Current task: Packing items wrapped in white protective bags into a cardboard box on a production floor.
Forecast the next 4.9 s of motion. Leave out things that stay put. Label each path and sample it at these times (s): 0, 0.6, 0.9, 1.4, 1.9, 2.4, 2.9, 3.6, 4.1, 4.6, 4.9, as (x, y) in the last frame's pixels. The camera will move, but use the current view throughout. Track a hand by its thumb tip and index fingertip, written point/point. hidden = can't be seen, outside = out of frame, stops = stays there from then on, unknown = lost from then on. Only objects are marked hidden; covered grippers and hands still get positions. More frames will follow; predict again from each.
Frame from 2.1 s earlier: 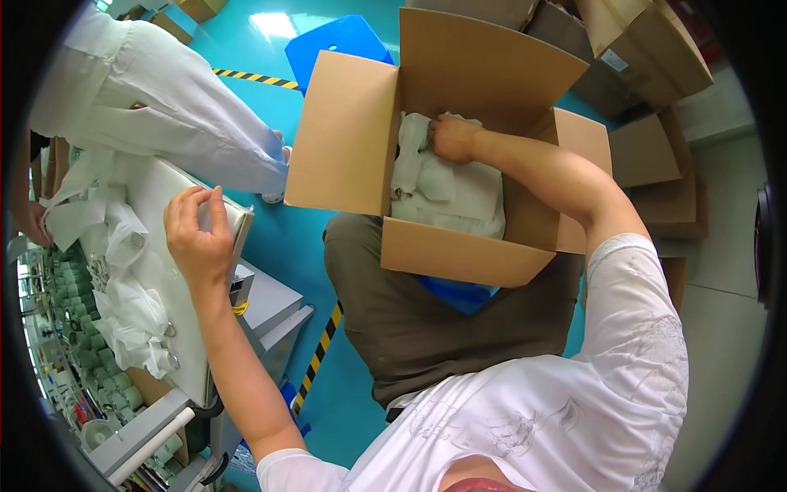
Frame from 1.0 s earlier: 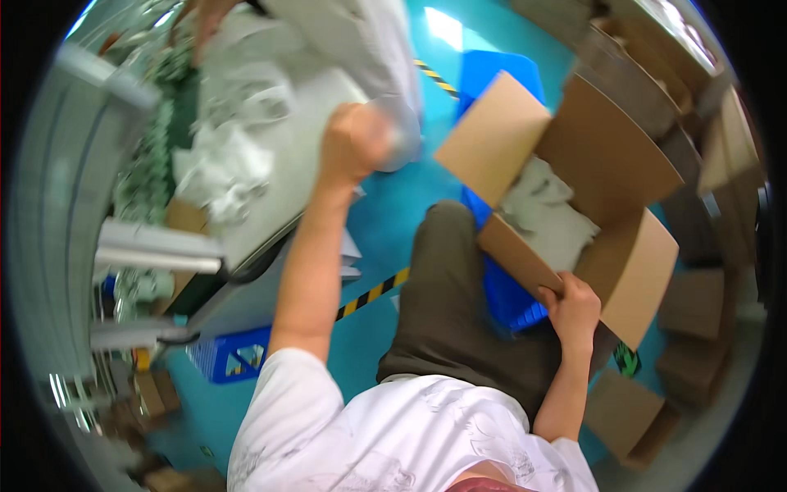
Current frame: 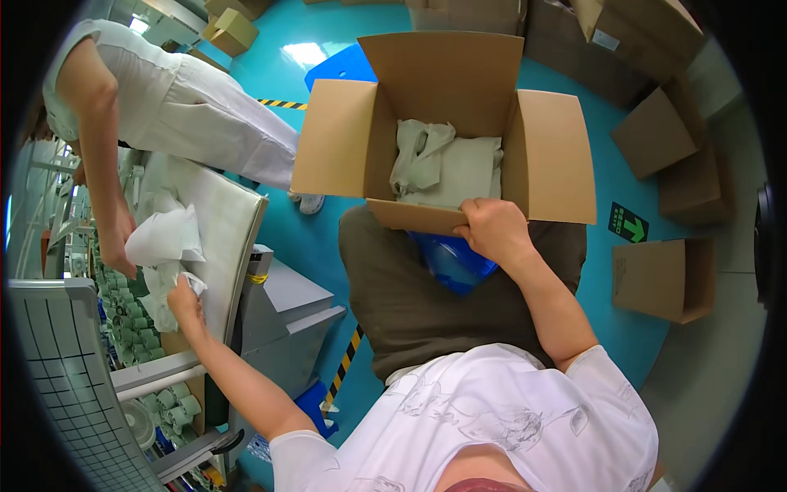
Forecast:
item wrapped in white bag: (172, 289) (320, 242) (426, 208) (465, 146) (445, 152) stops
item wrapped in white bag: hidden hidden hidden (173, 237) (173, 237) (173, 237) (173, 237) (177, 239) (178, 241) (303, 228) (411, 141)
left hand: (182, 274)/(194, 286) (301, 290)/(322, 277) (401, 230)/(431, 248) (248, 152)/(248, 148) (231, 178)/(242, 182) (233, 178)/(244, 186) (231, 185)/(238, 194) (166, 235)/(160, 259) (165, 243)/(170, 244) (293, 223)/(270, 193) (425, 118)/(397, 99)
right hand: (462, 233)/(474, 220) (441, 233)/(423, 215) (445, 215)/(425, 192) (456, 146)/(471, 134) (458, 149)/(454, 140) (454, 164)/(457, 158) (451, 180)/(452, 175) (472, 230)/(479, 207) (465, 233)/(481, 220) (418, 240)/(416, 190) (415, 170)/(419, 135)

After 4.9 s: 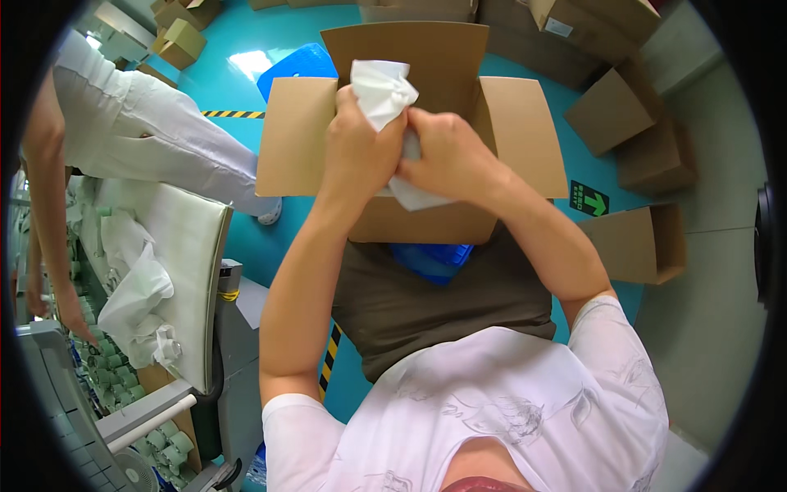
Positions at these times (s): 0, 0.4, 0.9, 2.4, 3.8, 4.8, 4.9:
item wrapped in white bag: (393, 129) (445, 127) (453, 150) (434, 139) stops
item wrapped in white bag: (135, 293) (135, 293) (135, 293) (135, 293) (266, 269) (438, 119) (437, 124)
left hand: (401, 107)/(369, 90) (251, 134)/(238, 132) (216, 171)/(216, 184) (195, 271)/(197, 274) (262, 328)/(247, 312) (228, 118)/(232, 132) (222, 144)/(222, 154)
right hand: (392, 161)/(392, 125) (427, 126)/(442, 125) (442, 147)/(446, 143) (445, 217)/(454, 207) (446, 218)/(445, 196) (432, 134)/(439, 116) (433, 133)/(435, 114)

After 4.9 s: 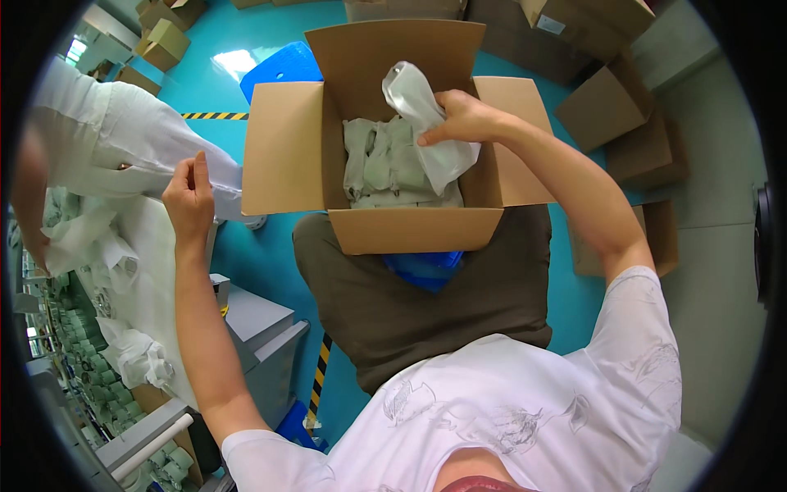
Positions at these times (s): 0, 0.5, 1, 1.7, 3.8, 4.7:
item wrapped in white bag: (429, 127) (448, 162) (459, 152) (454, 151) (447, 153) (447, 153)
item wrapped in white bag: (135, 352) (135, 352) (135, 352) (135, 352) (134, 338) (354, 241)
left hand: (202, 153)/(203, 163) (191, 145)/(210, 164) (192, 140)/(212, 162) (187, 149)/(206, 168) (137, 313)/(134, 322) (357, 313)/(338, 265)
right hand: (424, 136)/(426, 116) (444, 164)/(439, 161) (446, 155)/(450, 154) (444, 166)/(447, 155) (446, 218)/(450, 217) (387, 276)/(368, 262)

